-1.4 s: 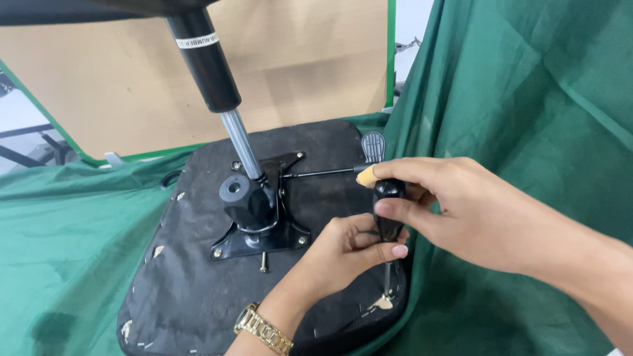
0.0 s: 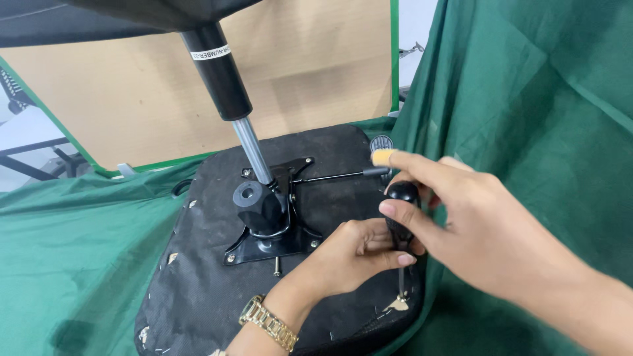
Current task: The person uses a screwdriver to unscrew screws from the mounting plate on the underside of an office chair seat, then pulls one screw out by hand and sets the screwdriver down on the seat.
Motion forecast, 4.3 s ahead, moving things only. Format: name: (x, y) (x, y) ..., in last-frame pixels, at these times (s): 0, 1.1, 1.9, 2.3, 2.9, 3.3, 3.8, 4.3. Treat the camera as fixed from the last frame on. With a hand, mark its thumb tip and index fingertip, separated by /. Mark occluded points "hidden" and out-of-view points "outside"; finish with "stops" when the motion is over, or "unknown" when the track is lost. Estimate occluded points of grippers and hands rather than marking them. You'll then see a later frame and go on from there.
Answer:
black-handled screwdriver: (402, 229) (400, 239) (406, 232) (412, 238) (415, 238) (416, 238) (432, 203) (361, 251)
left hand: (409, 260)/(416, 242) (409, 271)/(418, 255) (416, 266)/(420, 252) (418, 270)/(424, 250) (425, 272)/(427, 255) (422, 271)/(421, 249) (391, 245)/(390, 225) (83, 335)/(102, 302)
right hand: (388, 214)/(383, 156) (413, 221)/(377, 187) (405, 214)/(384, 190) (405, 214)/(393, 186) (419, 215)/(400, 189) (409, 206)/(408, 177) (457, 170)/(450, 135) (435, 241)/(413, 203)

